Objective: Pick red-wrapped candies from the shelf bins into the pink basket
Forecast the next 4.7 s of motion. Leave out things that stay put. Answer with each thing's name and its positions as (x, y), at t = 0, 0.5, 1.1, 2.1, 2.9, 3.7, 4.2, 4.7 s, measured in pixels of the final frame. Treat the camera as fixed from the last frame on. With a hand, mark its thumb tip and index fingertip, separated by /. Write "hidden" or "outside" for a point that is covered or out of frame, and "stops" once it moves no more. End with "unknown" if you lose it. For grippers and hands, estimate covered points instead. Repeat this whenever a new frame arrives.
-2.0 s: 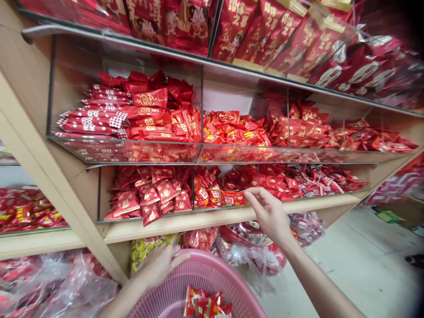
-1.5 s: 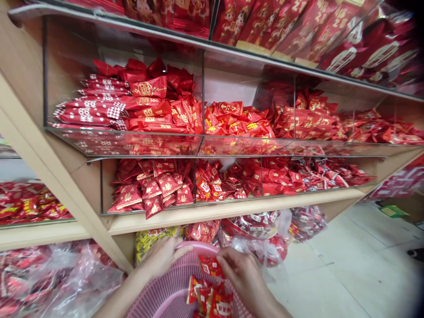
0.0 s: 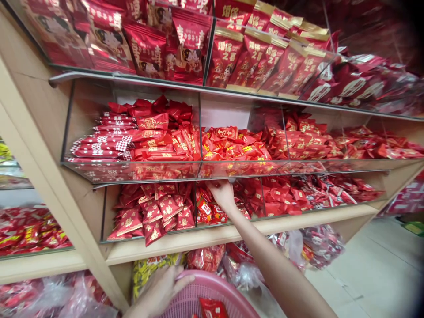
pink plastic basket: (202, 300) (203, 303) (201, 316) outside (187, 316) (203, 307) (204, 314) outside
red-wrapped candy: hidden (217, 192) (225, 194) (211, 314) (206, 310) (212, 315) stops
red candy with white label: hidden hidden hidden hidden hidden hidden (221, 195) (219, 291)
right hand: (208, 181)/(208, 185) (222, 184)/(218, 185) (234, 186)/(232, 188) (223, 317)/outside outside (202, 178)/(205, 177) (231, 195)/(236, 200) (230, 277)/(238, 285)

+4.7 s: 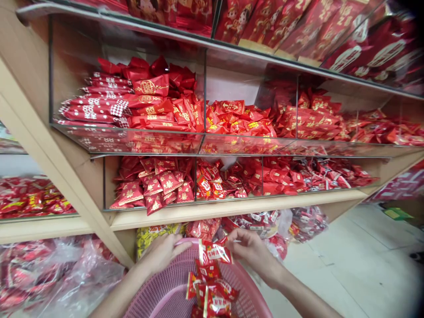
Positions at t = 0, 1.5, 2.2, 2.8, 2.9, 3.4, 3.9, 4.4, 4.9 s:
pink plastic basket: (197, 287) (185, 290) (191, 280) (199, 277) (200, 277) (198, 288) (193, 289) (188, 289) (189, 280)
red candy with white label: (215, 253) (215, 301) (205, 279) (217, 296) (217, 296) (217, 296) hidden hidden hidden
red candy with white square label: hidden hidden hidden (214, 178) (213, 178) (214, 179) (208, 271) (192, 284) (183, 279)
right hand: (225, 242)/(231, 249) (220, 294)/(225, 298) (208, 305)/(217, 301) (203, 194)/(210, 173) (200, 193)/(207, 171) (204, 186)/(212, 168) (207, 283)/(200, 253) (196, 291)/(188, 266) (187, 275)/(186, 271)

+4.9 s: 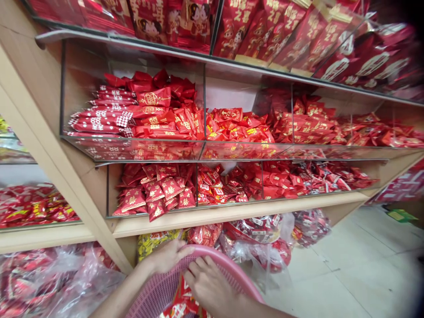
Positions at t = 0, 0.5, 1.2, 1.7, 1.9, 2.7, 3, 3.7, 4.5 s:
pink plastic basket: (192, 288) (201, 280) (199, 286) (198, 292) (199, 291) (189, 286) (200, 280) (201, 273) (202, 275)
red candy with white square label: (185, 287) (190, 275) stops
red candy with white label: hidden hidden hidden (228, 184) (235, 200) (214, 293) (222, 288) stops
red candy with white square label: hidden hidden hidden hidden hidden hidden hidden (216, 185) (221, 176)
right hand: (190, 283)/(188, 279) (220, 199)/(221, 188) (216, 192)/(219, 181) (228, 187)/(232, 174) (234, 205)/(236, 183) (220, 307)/(203, 275) (217, 253)/(212, 237) (216, 181)/(215, 184) (226, 179)/(228, 184)

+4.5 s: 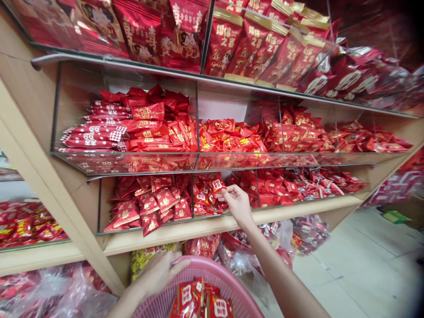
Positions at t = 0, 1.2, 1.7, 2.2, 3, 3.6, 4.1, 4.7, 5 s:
pink plastic basket: (199, 294) (186, 308) (189, 298) (188, 309) (198, 299) (197, 293) (198, 290) (198, 296) (196, 312)
red candy with white square label: (217, 186) outside outside outside hidden hidden hidden hidden outside
red candy with long white label: hidden hidden hidden hidden hidden hidden hidden (221, 191) (231, 201)
right hand: (222, 189)/(224, 194) outside unknown

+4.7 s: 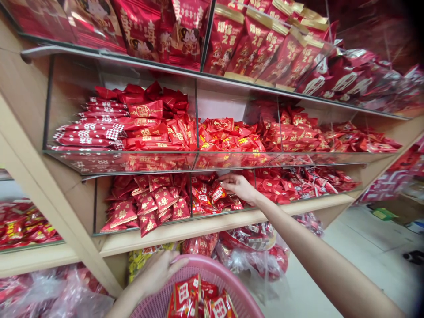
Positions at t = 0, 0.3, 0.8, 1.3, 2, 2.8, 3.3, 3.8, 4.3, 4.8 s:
pink plastic basket: (197, 294) (195, 311) (190, 314) (185, 312) (187, 302) (196, 294) (196, 298) (194, 314) (192, 313) (187, 307)
red candy with long white label: (219, 190) (230, 200) (197, 287) (202, 286) (207, 289) (207, 289) (207, 289) (207, 289) hidden hidden
red candy with white square label: hidden hidden hidden hidden hidden (216, 189) (224, 191) (192, 274) (185, 311) outside
left hand: (187, 258)/(172, 272) (188, 259)/(174, 273) (188, 259)/(177, 274) (188, 259)/(175, 274) (188, 258)/(174, 274) (186, 258)/(173, 273) (187, 259)/(173, 273) (184, 263)/(176, 275) (182, 244)/(170, 267) (183, 246)/(167, 266)
right hand: (220, 184)/(219, 180) (237, 195)/(233, 188) (206, 270)/(197, 271) (214, 275)/(202, 274) (221, 268)/(215, 266) (218, 188)/(215, 189) (233, 186)/(231, 189) (191, 255)/(194, 262) (175, 301)/(180, 304) (176, 301)/(179, 301)

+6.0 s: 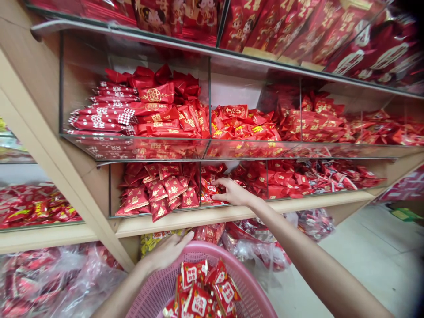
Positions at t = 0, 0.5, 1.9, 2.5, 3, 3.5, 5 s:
pink plastic basket: (201, 288) (201, 286) (193, 286) (194, 277) (203, 274) (203, 266) (205, 261)
red candy with white square label: (212, 188) (213, 188) (196, 264) stops
left hand: (193, 233)/(177, 249) (193, 233)/(177, 250) (191, 231)/(182, 253) (190, 231)/(187, 248) (189, 231)/(183, 252) (190, 229)/(186, 246) (190, 229)/(188, 241)
right hand: (213, 197)/(212, 185) (213, 196)/(213, 186) (201, 276)/(200, 258) (201, 267)/(204, 252) (239, 187)/(232, 181) (234, 198)/(220, 188) (237, 180)/(227, 179)

